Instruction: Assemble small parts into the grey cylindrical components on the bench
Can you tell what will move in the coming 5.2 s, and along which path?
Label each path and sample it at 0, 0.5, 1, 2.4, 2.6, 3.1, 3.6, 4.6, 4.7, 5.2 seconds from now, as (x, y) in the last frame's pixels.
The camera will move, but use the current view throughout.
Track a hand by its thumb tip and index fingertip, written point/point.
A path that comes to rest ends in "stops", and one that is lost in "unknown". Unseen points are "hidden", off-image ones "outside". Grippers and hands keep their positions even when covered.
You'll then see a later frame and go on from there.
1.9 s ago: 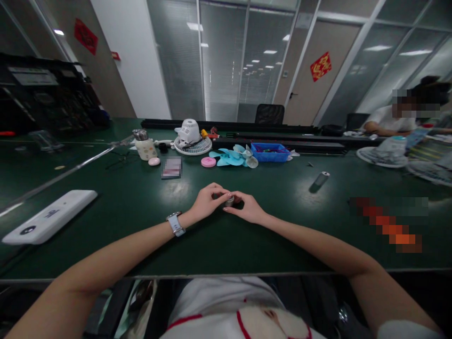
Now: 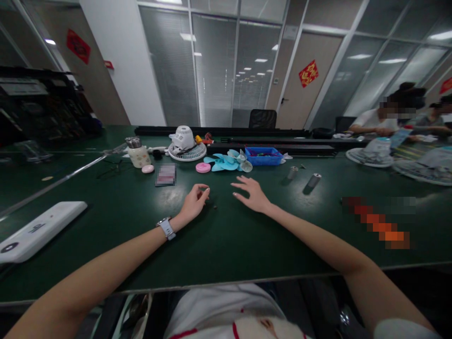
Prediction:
grey metal cylinder: (292, 173) (292, 173) hidden (294, 172) (294, 173) (229, 201) (224, 204) (298, 173) stops
small black part: (215, 207) (215, 207) hidden hidden hidden hidden (225, 193) (216, 206) stops
left hand: (209, 190)/(208, 188) (210, 191)/(209, 190) (211, 192)/(210, 191) (210, 192)/(209, 191) (211, 192)/(210, 191) (222, 200)/(225, 193) (221, 192)/(222, 194) (212, 192)/(213, 192) stops
right hand: (237, 194)/(234, 183) (218, 212)/(215, 209) (294, 163)/(293, 162) (289, 174)/(298, 168) (288, 172)/(293, 170) (225, 208)/(228, 200) (220, 214)/(225, 205) (291, 171)/(302, 165) (279, 170)/(287, 161) (215, 209)/(214, 205)

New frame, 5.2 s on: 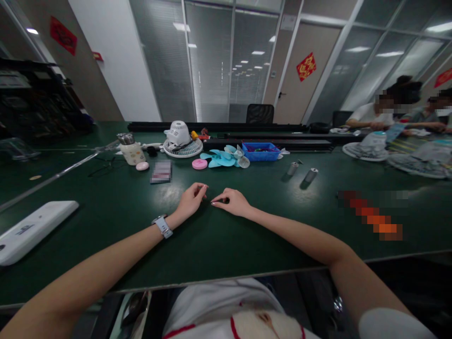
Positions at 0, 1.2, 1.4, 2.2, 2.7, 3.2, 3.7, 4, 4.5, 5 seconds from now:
grey metal cylinder: (293, 169) (293, 169) (294, 168) (229, 192) (221, 205) (221, 205) (282, 163) (291, 168) stops
small black part: (211, 202) hidden hidden hidden hidden (217, 190) (217, 203) (218, 204) (217, 205) (245, 171)
left hand: (207, 187)/(207, 188) (208, 189)/(208, 189) (208, 189)/(208, 189) (217, 194)/(218, 187) (222, 201)/(222, 200) (216, 191)/(216, 193) (217, 203)/(218, 204) (217, 202)/(219, 203) (202, 184)/(203, 184) (203, 186)/(204, 186)
right hand: (213, 205)/(212, 201) (298, 163)/(296, 162) (293, 165)/(297, 164) (228, 199)/(230, 189) (217, 215)/(220, 205) (218, 215)/(222, 205) (275, 165)/(281, 162) (286, 167)/(291, 164) (224, 203)/(216, 191) (249, 176)/(246, 174)

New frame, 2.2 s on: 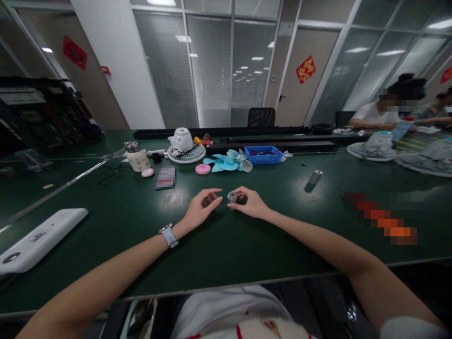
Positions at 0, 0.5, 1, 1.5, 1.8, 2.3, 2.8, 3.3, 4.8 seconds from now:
grey metal cylinder: (232, 197) (225, 211) (225, 211) (285, 167) (294, 171) stops
small black part: hidden hidden (220, 196) (221, 208) (222, 209) (220, 210) (247, 175) hidden hidden
left hand: (220, 200)/(221, 192) (225, 207)/(226, 206) (219, 196)/(219, 198) (221, 208)/(222, 209) (220, 208)/(222, 208) (205, 189)/(206, 190) (206, 191)/(207, 191) stops
right hand: (231, 204)/(233, 194) (220, 221)/(224, 210) (222, 221)/(226, 210) (277, 168)/(283, 165) (289, 170)/(294, 167) (227, 208)/(220, 196) (251, 180)/(248, 178) (298, 165)/(297, 164) (289, 171)/(297, 166)

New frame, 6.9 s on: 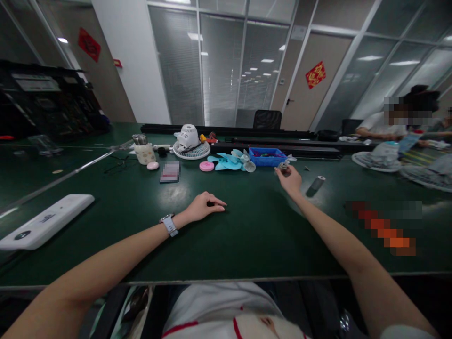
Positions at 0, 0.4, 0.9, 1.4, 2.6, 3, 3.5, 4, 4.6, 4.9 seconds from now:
grey metal cylinder: (284, 169) (300, 175) (298, 175) (298, 175) (298, 175) (298, 175) (298, 175) (299, 174) (232, 206) (229, 209)
small black part: (225, 207) (221, 212) (221, 212) (251, 175) hidden hidden hidden hidden hidden hidden
left hand: (224, 207)/(226, 205) (214, 189)/(217, 191) (215, 190)/(216, 192) (215, 191)/(216, 192) (216, 192)/(217, 193) (216, 192)/(217, 193) (216, 193)/(217, 193) (217, 193)/(217, 193) (228, 204)/(231, 200) (230, 205)/(232, 202)
right hand: (276, 170)/(282, 167) (295, 175)/(304, 171) (229, 207)/(223, 192) (257, 179)/(252, 176) (303, 166)/(302, 164) (301, 167)/(301, 166) (297, 172)/(300, 166) (293, 174)/(300, 172) (226, 216)/(226, 201) (224, 219)/(223, 205)

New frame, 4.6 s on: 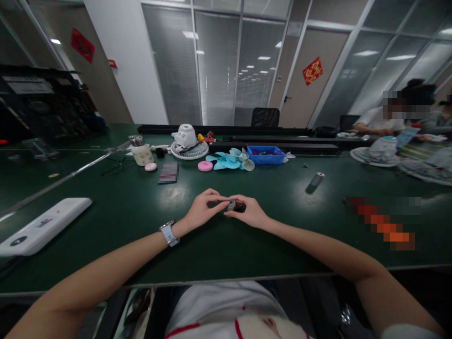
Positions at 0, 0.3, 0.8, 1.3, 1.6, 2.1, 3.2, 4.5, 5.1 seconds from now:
grey metal cylinder: (231, 205) (229, 208) (226, 209) (227, 209) (227, 209) (259, 177) (294, 170) stops
small black part: hidden hidden (222, 198) (215, 209) (215, 209) (215, 209) (209, 209) hidden hidden
left hand: (227, 203)/(230, 199) (229, 204)/(231, 202) (221, 198)/(221, 200) (189, 172)/(178, 161) (172, 168)/(157, 160) (187, 171)/(168, 155) (201, 183)/(193, 169) (194, 190)/(184, 180) (198, 192)/(190, 179)
right hand: (226, 215)/(225, 201) (224, 218)/(222, 204) (223, 221)/(221, 206) (223, 221)/(222, 206) (224, 220)/(222, 205) (255, 180)/(257, 174) (209, 214)/(209, 207) (296, 162)/(298, 163) (291, 168)/(298, 164)

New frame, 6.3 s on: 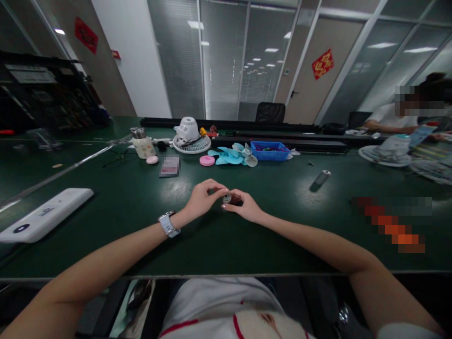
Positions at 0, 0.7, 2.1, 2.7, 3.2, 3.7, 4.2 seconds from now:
grey metal cylinder: (227, 199) (292, 164) (300, 170) (300, 170) (300, 170) (300, 170) (304, 168)
small black part: (229, 192) (219, 200) (240, 185) hidden hidden hidden hidden
left hand: (226, 189)/(227, 190) (218, 201)/(219, 195) (209, 186)/(207, 183) stops
right hand: (223, 208)/(224, 199) (283, 164)/(288, 161) (246, 187)/(241, 184) (306, 162)/(304, 160) (305, 162)/(304, 161) (305, 163)/(304, 162) (299, 167)/(304, 163)

